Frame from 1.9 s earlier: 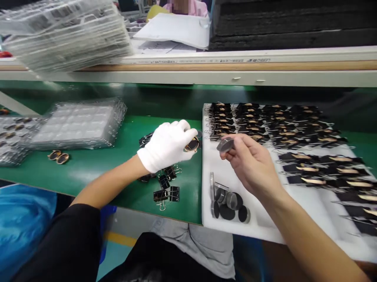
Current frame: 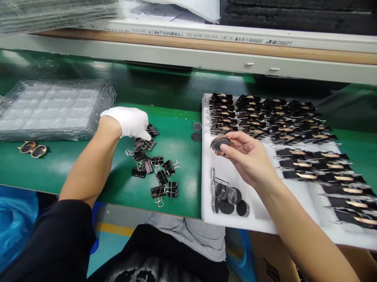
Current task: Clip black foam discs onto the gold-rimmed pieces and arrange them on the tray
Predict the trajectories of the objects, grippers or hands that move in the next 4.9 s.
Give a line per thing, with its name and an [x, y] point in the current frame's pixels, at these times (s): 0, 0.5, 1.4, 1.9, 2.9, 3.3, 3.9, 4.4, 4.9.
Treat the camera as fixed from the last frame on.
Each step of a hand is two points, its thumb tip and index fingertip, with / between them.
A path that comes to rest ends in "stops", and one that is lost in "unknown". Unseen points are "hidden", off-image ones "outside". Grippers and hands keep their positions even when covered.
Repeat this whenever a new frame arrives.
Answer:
gold-rimmed watch case: [220, 143] [222, 144] [206, 159] [210, 159] [226, 141] [245, 134] [230, 139] [220, 153] [221, 153]
black foam disc: [221, 143] [224, 144] [208, 159] [209, 160] [228, 142] [247, 135] [230, 141] [222, 155] [223, 156]
black binder clip: [141, 141] [141, 142] [208, 142] [209, 144] [217, 146] [237, 144] [227, 151] [221, 162] [222, 162]
black binder clip: hidden hidden [151, 126] [151, 126] [151, 126] [161, 129] [174, 133] [215, 141] [215, 142]
left hand: [149, 139]/[136, 137] [147, 144]/[135, 141] [203, 144]/[185, 152] [207, 148]/[184, 152] [205, 151]/[185, 155] [189, 123]/[173, 139] [173, 136]/[158, 139] [202, 144]/[189, 141] [208, 153]/[190, 151]
right hand: [219, 146]/[225, 139] [221, 145]/[225, 139] [206, 162]/[206, 153] [207, 163]/[207, 155] [227, 144]/[225, 138] [241, 134]/[237, 133] [228, 140]/[223, 137] [216, 158]/[213, 150] [215, 160]/[214, 149]

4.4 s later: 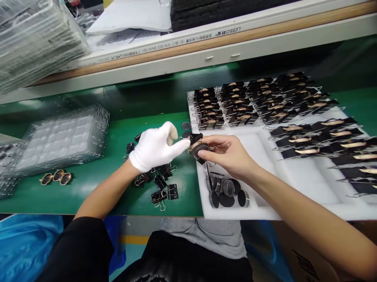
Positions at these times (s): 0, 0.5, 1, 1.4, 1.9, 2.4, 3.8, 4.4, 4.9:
gold-rimmed watch case: [200, 149] [201, 149] [209, 143] [207, 147] [207, 144] [199, 142] [202, 154] [330, 163] [317, 161]
black foam disc: [201, 151] [202, 151] [210, 144] [208, 148] [207, 145] [199, 143] [202, 158] [331, 167] [318, 165]
black binder clip: [202, 157] [203, 157] [221, 143] [217, 146] [218, 145] [209, 140] [212, 156] [354, 165] [341, 161]
black binder clip: [196, 139] [195, 140] [191, 144] [197, 147] [198, 145] [189, 143] [194, 159] [304, 164] [300, 163]
left hand: [185, 144]/[174, 143] [192, 151]/[176, 153] [185, 143]/[170, 151] [190, 148]/[175, 157] [188, 144]/[183, 152] [190, 144]/[182, 152] [200, 153]/[199, 154] [199, 148]/[200, 140] [170, 152]/[175, 143]
right hand: [194, 155]/[194, 148] [194, 158]/[195, 147] [203, 147]/[202, 141] [201, 153]/[198, 146] [203, 148]/[198, 143] [202, 159]/[199, 120] [205, 165]/[197, 153] [321, 163]/[317, 161] [319, 165]/[319, 159]

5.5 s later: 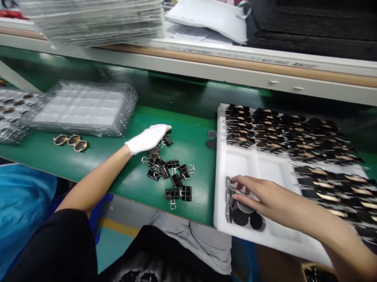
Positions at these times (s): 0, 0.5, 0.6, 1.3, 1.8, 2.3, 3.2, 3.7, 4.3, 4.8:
gold-rimmed watch case: [81, 146] [81, 146] [81, 146] [78, 146] [122, 153] [135, 146] [153, 140] [218, 137] [230, 140] [232, 144]
gold-rimmed watch case: [74, 140] [74, 140] [74, 140] [70, 142] [114, 148] [126, 142] [135, 142] [140, 142] stops
gold-rimmed watch case: [61, 140] [61, 140] [61, 140] hidden hidden [113, 145] [134, 153] stops
black foam disc: hidden [236, 185] [235, 185] hidden hidden hidden [259, 164] [249, 133] [234, 139] [237, 141]
left hand: [165, 128]/[170, 129] [161, 126]/[173, 132] [156, 123]/[166, 129] [85, 144]/[77, 139] [131, 153]/[121, 145] [112, 141]/[114, 139] [156, 145]/[153, 141] [225, 137]/[216, 130] [233, 146]/[235, 124] [189, 114]/[174, 125]

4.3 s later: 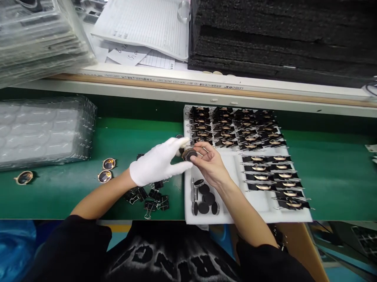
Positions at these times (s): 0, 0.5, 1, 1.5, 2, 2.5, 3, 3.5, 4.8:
gold-rimmed watch case: [188, 154] [192, 156] [195, 156] [194, 162] [194, 164] [205, 154] [202, 155] [211, 150] [188, 170]
black foam disc: [190, 155] [193, 156] [196, 157] [197, 164] [196, 165] [207, 155] [203, 156] [213, 151] [189, 171]
black binder clip: [154, 157] [154, 157] [154, 148] [185, 154] [179, 163] [187, 158] [190, 158] [211, 157] [195, 176]
black binder clip: hidden hidden hidden hidden hidden [150, 159] [150, 159] hidden [179, 160]
left hand: [189, 163]/[190, 141] [150, 136]/[138, 148] [157, 148]/[143, 153] [183, 152]/[174, 168] [182, 169]/[166, 169] [186, 165]/[175, 174] [188, 167]/[176, 173] [151, 156]/[133, 161] [177, 159]/[163, 167]
right hand: [190, 157]/[195, 146] [193, 157]/[195, 152] [197, 158]/[198, 153] [198, 164]/[195, 158] [197, 165]/[195, 161] [209, 152]/[203, 150] [204, 156]/[200, 152] [215, 146]/[212, 148] [187, 172]/[186, 168]

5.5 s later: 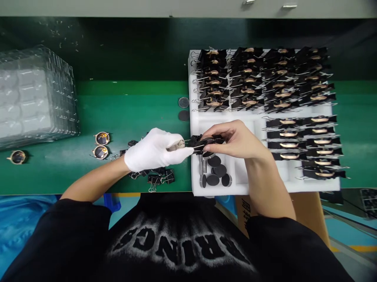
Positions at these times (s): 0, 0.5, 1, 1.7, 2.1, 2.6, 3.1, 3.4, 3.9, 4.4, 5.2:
gold-rimmed watch case: [206, 143] [198, 137] [200, 136] [267, 172] [294, 164] [287, 162] [291, 168] stops
gold-rimmed watch case: [101, 152] [101, 152] [101, 152] [101, 152] [101, 152] [101, 152] [101, 152] [101, 152] [97, 156] [95, 149] [203, 137]
black foam disc: [207, 146] [204, 142] [201, 139] [268, 176] [293, 167] [286, 166] hidden hidden hidden hidden hidden
black binder clip: [217, 141] [214, 138] [211, 136] [275, 170] [306, 164] [299, 164] hidden hidden hidden hidden [310, 169]
black binder clip: [196, 143] [191, 139] [188, 137] [250, 171] [279, 164] [273, 162] [278, 168] stops
black foam disc: hidden hidden hidden hidden hidden hidden hidden [207, 156] [209, 159] [205, 143] [205, 137]
left hand: [190, 149]/[172, 155] [192, 133]/[181, 155] [191, 143]/[180, 151] [187, 163]/[195, 147] [187, 160]/[191, 148] [180, 160]/[186, 148] [129, 148]/[138, 134] [11, 149]/[22, 131] [107, 160]/[102, 145] [102, 154]/[85, 134] [156, 116]/[158, 110]
right hand: [202, 149]/[201, 143] [198, 139]/[198, 141] [194, 144]/[194, 132] [265, 174]/[261, 170] [295, 165]/[292, 161] [285, 162]/[283, 160] [300, 176]/[296, 159] [214, 161]/[203, 151] [207, 163]/[204, 160] [205, 148]/[200, 145] [204, 137]/[197, 125]

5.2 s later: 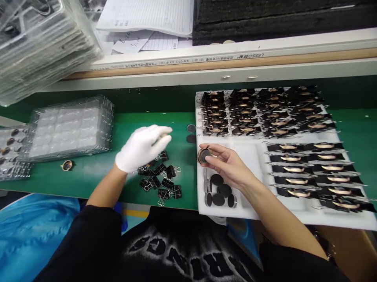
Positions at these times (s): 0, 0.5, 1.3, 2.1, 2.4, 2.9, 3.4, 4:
gold-rimmed watch case: [204, 157] [205, 155] [208, 161] [218, 147] [215, 154] [216, 154] [215, 154] [236, 142]
black foam disc: [206, 157] [206, 155] [209, 162] [219, 148] [215, 156] [216, 155] [216, 155] [238, 143]
black binder clip: [164, 156] [170, 147] [199, 150] [202, 153] [205, 159] [205, 159] [205, 159] [234, 153]
left hand: [169, 139]/[171, 135] [173, 148]/[156, 154] [197, 164]/[178, 159] [197, 159]/[178, 161] [202, 166]/[182, 168] [202, 166]/[182, 168] [200, 166]/[182, 168] [186, 167]/[164, 166]
right hand: [204, 157]/[200, 147] [204, 157]/[203, 150] [206, 164]/[204, 156] [218, 150]/[217, 142] [214, 157]/[211, 151] [214, 158]/[211, 153] [214, 158]/[211, 152] [237, 139]/[232, 143]

